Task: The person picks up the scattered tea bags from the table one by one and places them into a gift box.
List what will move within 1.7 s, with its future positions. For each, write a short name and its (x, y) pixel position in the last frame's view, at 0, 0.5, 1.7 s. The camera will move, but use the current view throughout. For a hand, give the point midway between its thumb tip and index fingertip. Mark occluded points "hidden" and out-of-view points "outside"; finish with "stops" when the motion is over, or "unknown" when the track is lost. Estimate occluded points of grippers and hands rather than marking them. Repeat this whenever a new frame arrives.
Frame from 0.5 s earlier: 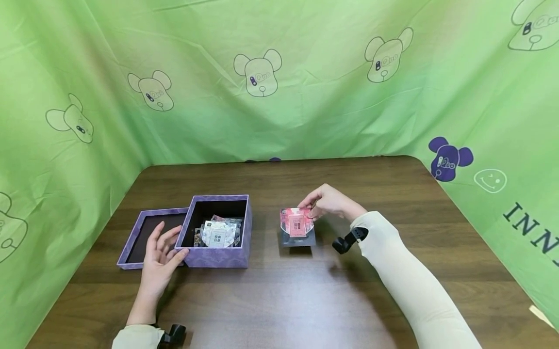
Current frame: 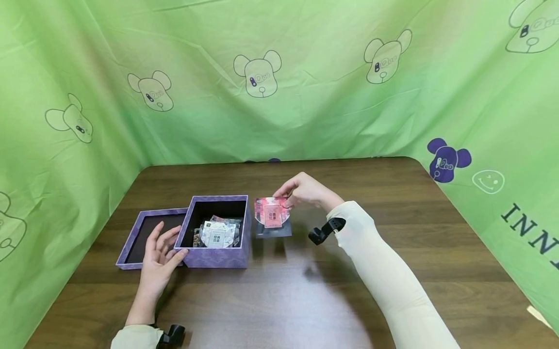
red and black tea bag packet: (273, 216) (245, 211) hidden
right hand: (296, 202) (270, 197) unknown

